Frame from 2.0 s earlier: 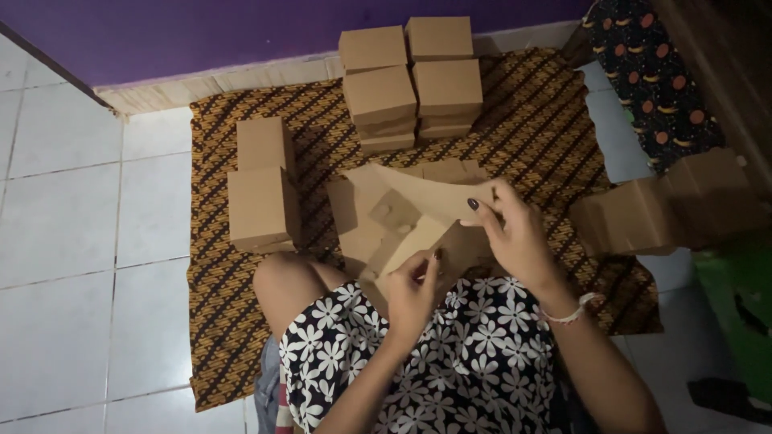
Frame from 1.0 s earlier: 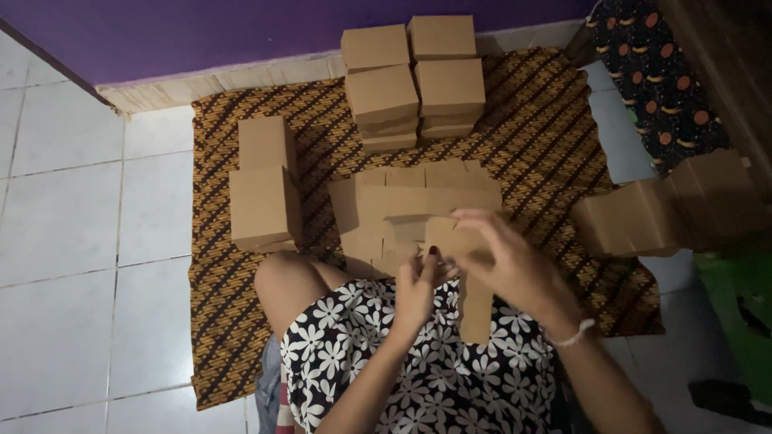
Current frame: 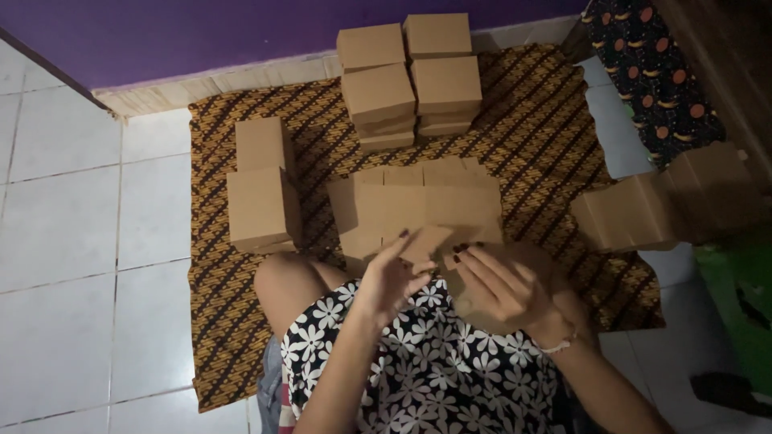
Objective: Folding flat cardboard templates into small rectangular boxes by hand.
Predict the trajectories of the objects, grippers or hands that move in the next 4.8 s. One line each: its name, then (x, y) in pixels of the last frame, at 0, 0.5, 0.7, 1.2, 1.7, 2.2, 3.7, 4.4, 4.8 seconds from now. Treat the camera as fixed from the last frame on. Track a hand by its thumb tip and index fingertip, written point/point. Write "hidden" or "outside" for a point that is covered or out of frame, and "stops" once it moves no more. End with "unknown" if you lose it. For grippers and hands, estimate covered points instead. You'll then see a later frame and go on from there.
brown cardboard box: (456, 271) (431, 265) (431, 265) (419, 263) (420, 260) (429, 261) (437, 256) (443, 256) (433, 255)
left hand: (397, 229)/(421, 244) (405, 264)/(404, 262) (405, 267)/(395, 267) (433, 282)/(435, 276) (433, 278)/(431, 273) (433, 276)/(434, 269) (431, 267)/(419, 252) (439, 267)/(425, 250) (425, 262)/(415, 246)
right hand: (469, 268)/(463, 261) (473, 263)/(464, 255) (474, 254)/(467, 252) (458, 263)/(455, 259) (458, 262)/(451, 246) (458, 259)/(456, 239) (441, 258)/(442, 254) (442, 254)/(450, 248) (440, 255)/(444, 244)

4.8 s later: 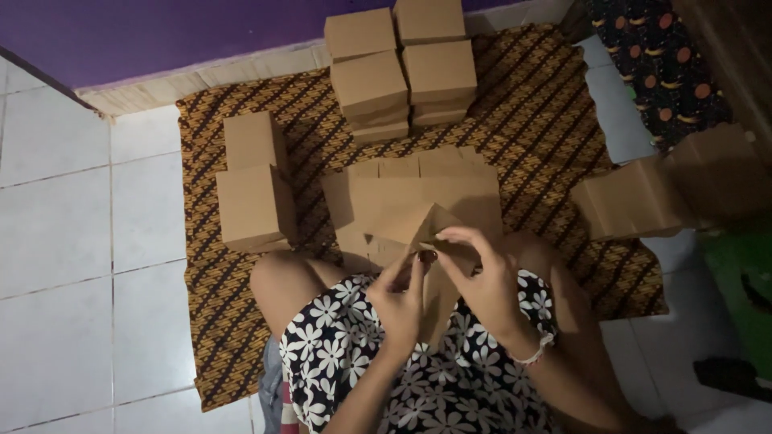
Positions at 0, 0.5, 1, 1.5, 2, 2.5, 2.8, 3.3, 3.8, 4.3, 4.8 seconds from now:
brown cardboard box: (429, 251) (435, 253) (432, 253) (428, 246) (423, 242) (415, 241) (421, 243) (426, 240) (416, 241) (406, 246) (395, 242)
left hand: (422, 258)/(411, 242) (425, 258)/(414, 239) (418, 257)/(404, 239) (418, 256)/(404, 238) (413, 247)/(400, 235) (445, 265)/(444, 267) (468, 295)/(479, 282) (455, 273)/(454, 259) (405, 235)/(423, 231) (411, 237)/(423, 254) (396, 235)/(400, 251)
right hand: (437, 251)/(441, 240) (443, 246)/(439, 246) (449, 246)/(433, 236) (447, 260)/(420, 247) (444, 280)/(421, 259) (457, 256)/(465, 221) (461, 254)/(492, 188) (474, 247)/(502, 189) (444, 280)/(461, 227) (459, 268)/(442, 231) (466, 270)/(439, 257)

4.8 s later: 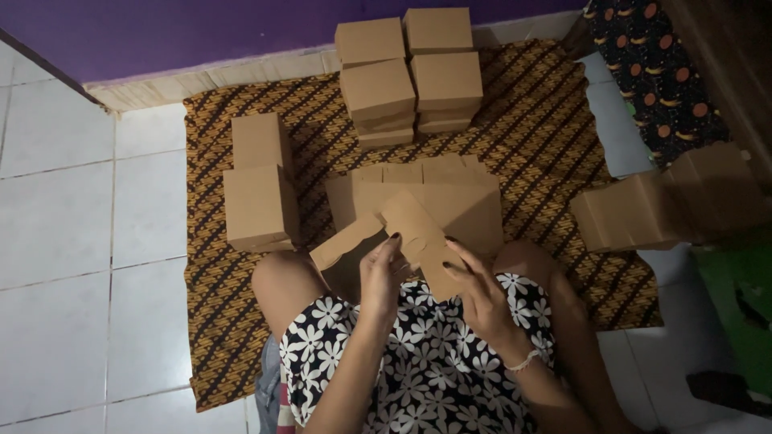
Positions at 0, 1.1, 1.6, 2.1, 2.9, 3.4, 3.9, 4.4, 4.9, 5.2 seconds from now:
brown cardboard box: (398, 244) (409, 246) (411, 242) (425, 243) (420, 232) (405, 221) (410, 223) (412, 232) stops
left hand: (399, 237)/(403, 252) (428, 255)/(433, 242) (443, 266)/(444, 264) (453, 265)/(450, 257) (452, 251)/(445, 242) (439, 243)/(431, 235) (440, 241)/(431, 229) (441, 241)/(434, 228) (430, 234)/(422, 219) (435, 239)/(425, 222)
right hand: (468, 273)/(442, 260) (443, 251)/(448, 250) (446, 243)/(449, 245) (459, 239)/(459, 239) (458, 229)/(457, 227) (450, 233)/(457, 235) (441, 234)/(450, 242) (436, 229)/(448, 232) (422, 229)/(439, 233) (426, 233)/(438, 231)

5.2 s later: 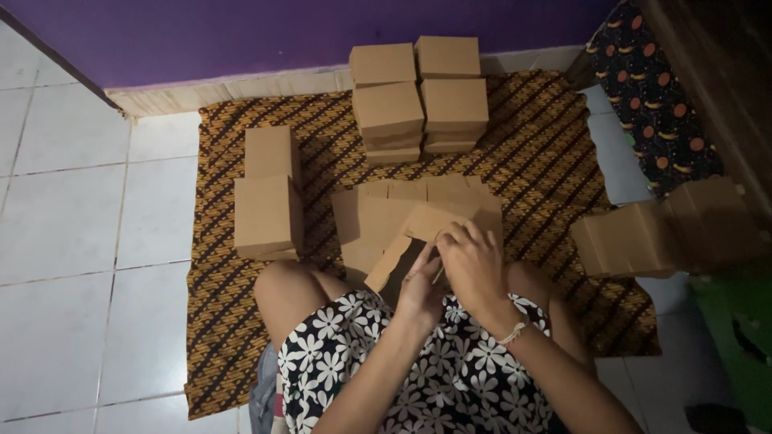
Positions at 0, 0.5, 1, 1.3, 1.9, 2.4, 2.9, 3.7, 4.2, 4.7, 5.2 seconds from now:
brown cardboard box: (417, 244) (424, 240) (424, 241) (433, 239) (414, 246) (428, 243) (430, 240) (420, 242) (417, 246) (421, 240) (419, 234)
left hand: (442, 255)/(431, 237) (416, 240)/(425, 243) (432, 249)/(434, 245) (441, 299)/(424, 261) (356, 273)/(349, 245) (401, 283)/(364, 248) (400, 311)/(362, 227) (419, 294)/(363, 227) (420, 296)/(378, 230) (427, 300)/(384, 238) (432, 290)/(379, 233)
right hand: (432, 248)/(444, 247) (445, 272)/(424, 256) (456, 266)/(473, 221) (472, 259)/(497, 210) (463, 260)/(481, 212) (447, 266)/(463, 214) (462, 286)/(469, 193) (440, 291)/(439, 207) (443, 268)/(442, 214) (449, 249)/(455, 203) (445, 235)/(449, 201)

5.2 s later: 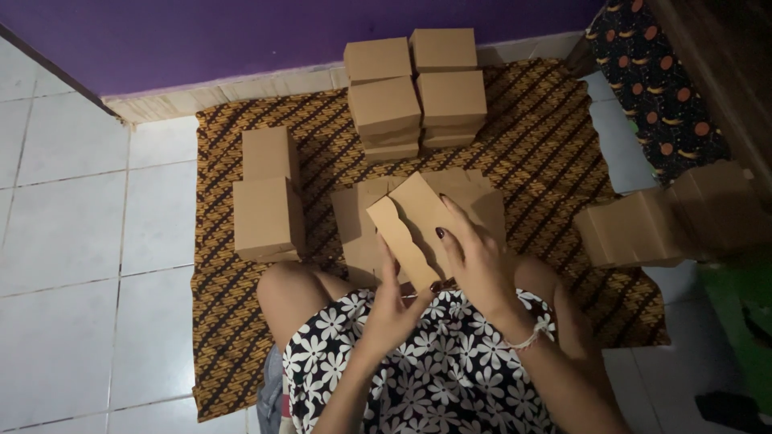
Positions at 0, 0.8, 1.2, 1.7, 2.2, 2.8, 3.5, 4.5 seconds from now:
brown cardboard box: (415, 231) (414, 237) (420, 240) (409, 261) (392, 262) (368, 202) (254, 141) (257, 149)
left hand: (430, 287)/(375, 232) (428, 293)/(388, 233) (417, 310)/(411, 247) (398, 292)/(346, 266) (379, 282)/(329, 265) (326, 293)/(288, 281) (338, 307)/(307, 286) (343, 302)/(312, 284)
right hand: (440, 232)/(444, 197) (415, 272)/(439, 234) (428, 283)/(446, 248) (428, 289)/(418, 282) (434, 266)/(430, 258) (393, 217)/(390, 208) (278, 143)/(282, 132) (279, 154)/(286, 139)

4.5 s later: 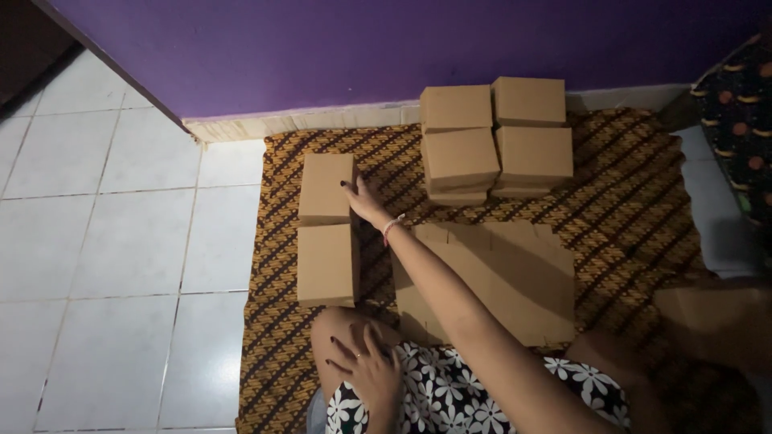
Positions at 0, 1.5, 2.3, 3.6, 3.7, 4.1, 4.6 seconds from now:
flat cardboard template: (489, 277) (475, 278) (466, 276) (481, 274) stops
right hand: (344, 186)/(352, 170) (533, 297)/(563, 283) (528, 292)/(562, 284) (556, 297)/(567, 274) (554, 295)/(564, 275) (556, 283)/(570, 266) (572, 283)/(571, 265)

